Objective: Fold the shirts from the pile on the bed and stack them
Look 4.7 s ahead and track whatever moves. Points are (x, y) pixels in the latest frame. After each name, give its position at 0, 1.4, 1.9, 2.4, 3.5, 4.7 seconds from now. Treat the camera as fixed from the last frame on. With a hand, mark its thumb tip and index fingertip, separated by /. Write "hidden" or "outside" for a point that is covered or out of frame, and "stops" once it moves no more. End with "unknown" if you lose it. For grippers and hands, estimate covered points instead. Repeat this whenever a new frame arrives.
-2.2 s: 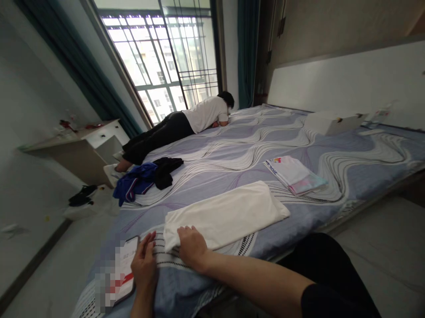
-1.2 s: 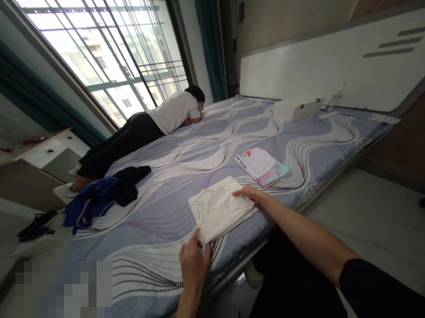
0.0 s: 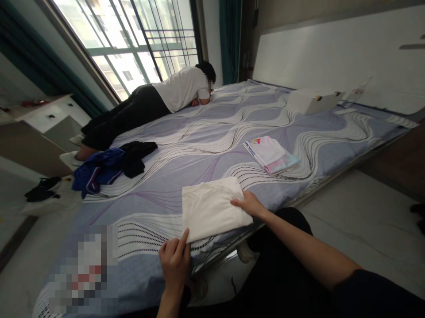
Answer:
cream white shirt: (214, 208) (197, 206) (197, 206) (197, 206) (198, 206) (287, 147)
left hand: (187, 242)/(189, 231) (186, 199)/(182, 188) (191, 201)/(189, 189) (191, 201)/(186, 190) (173, 214)/(175, 210) (265, 131)/(257, 131)
right hand: (232, 201)/(235, 200) (199, 192)/(197, 180) (197, 193)/(194, 182) (199, 195)/(198, 182) (183, 194)/(185, 189) (288, 127)/(288, 131)

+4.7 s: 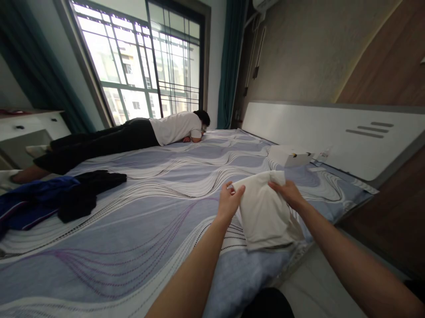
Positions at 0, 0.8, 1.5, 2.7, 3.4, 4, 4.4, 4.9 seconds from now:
cream white shirt: (266, 212) (255, 211) stops
black T-shirt with red logo: (88, 192) (88, 192) (88, 192) (88, 192) (88, 192) (88, 192) (90, 191) (123, 235)
left hand: (243, 190)/(236, 185) (245, 223)/(241, 208) (248, 228)/(246, 211) (244, 232)/(245, 215) (132, 291)/(134, 262) (96, 217)/(83, 214) (81, 219)/(83, 218) (126, 296)/(135, 288)
right hand: (267, 186)/(268, 188) (234, 193)/(232, 191) (243, 188)/(244, 190) (241, 201)/(244, 193) (143, 281)/(145, 256) (143, 274)/(147, 249) (144, 273)/(147, 249) (151, 271)/(151, 248)

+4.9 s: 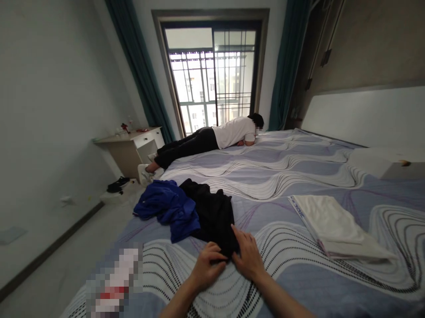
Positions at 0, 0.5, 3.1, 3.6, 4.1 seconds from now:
black T-shirt with red logo: (212, 215) (229, 219) (219, 267) (227, 288) (271, 302)
blue shirt with striped trim: (167, 206) (161, 201) (165, 194) stops
left hand: (222, 258)/(225, 256) (181, 213)/(178, 205) unknown
right hand: (234, 248)/(231, 230) (288, 245)/(280, 242) (297, 234)/(290, 241) (289, 237)/(285, 234) (280, 245)/(283, 234)

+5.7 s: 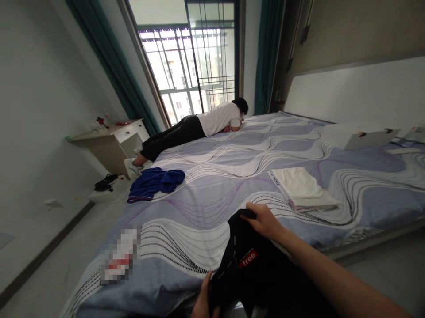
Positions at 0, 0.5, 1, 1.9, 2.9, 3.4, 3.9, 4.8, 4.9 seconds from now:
black T-shirt with red logo: (256, 269) (244, 279) (213, 224) (219, 213) (215, 224) (220, 234) (220, 242) (214, 216) (214, 216)
right hand: (240, 214)/(253, 220) (284, 234)/(289, 233) (267, 149)/(270, 147) (237, 163)/(239, 163) (264, 213)/(271, 206) (285, 237)/(284, 241) (283, 237)/(281, 228) (222, 195)/(225, 185) (227, 191)/(228, 184)

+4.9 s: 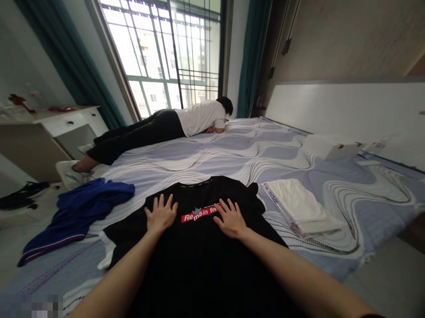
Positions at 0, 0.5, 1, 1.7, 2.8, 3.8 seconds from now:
black T-shirt with red logo: (199, 256) (210, 252) (208, 254) (207, 263) (219, 263) (226, 263)
left hand: (170, 199)/(166, 194) (174, 202)/(170, 195) (174, 202)/(170, 195) (175, 203)/(170, 196) (231, 195)/(224, 202) (231, 195)/(228, 199)
right hand: (217, 215)/(217, 203) (256, 189)/(258, 191) (263, 196)/(267, 190) (257, 228)/(246, 215) (266, 219)/(257, 202) (262, 225)/(261, 211)

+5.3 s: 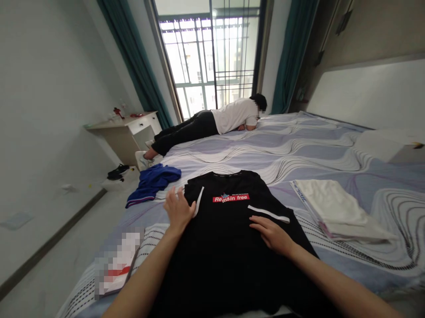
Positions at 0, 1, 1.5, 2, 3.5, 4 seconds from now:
left hand: (192, 200)/(184, 191) (174, 218)/(176, 216) (178, 218)/(181, 213) (187, 202)/(198, 196) (178, 224)/(181, 220) (178, 223)/(181, 219)
right hand: (264, 232)/(250, 227) (191, 193)/(195, 187) (215, 203)/(215, 206) (212, 204)/(215, 196) (251, 201)/(241, 198) (252, 194)/(248, 194)

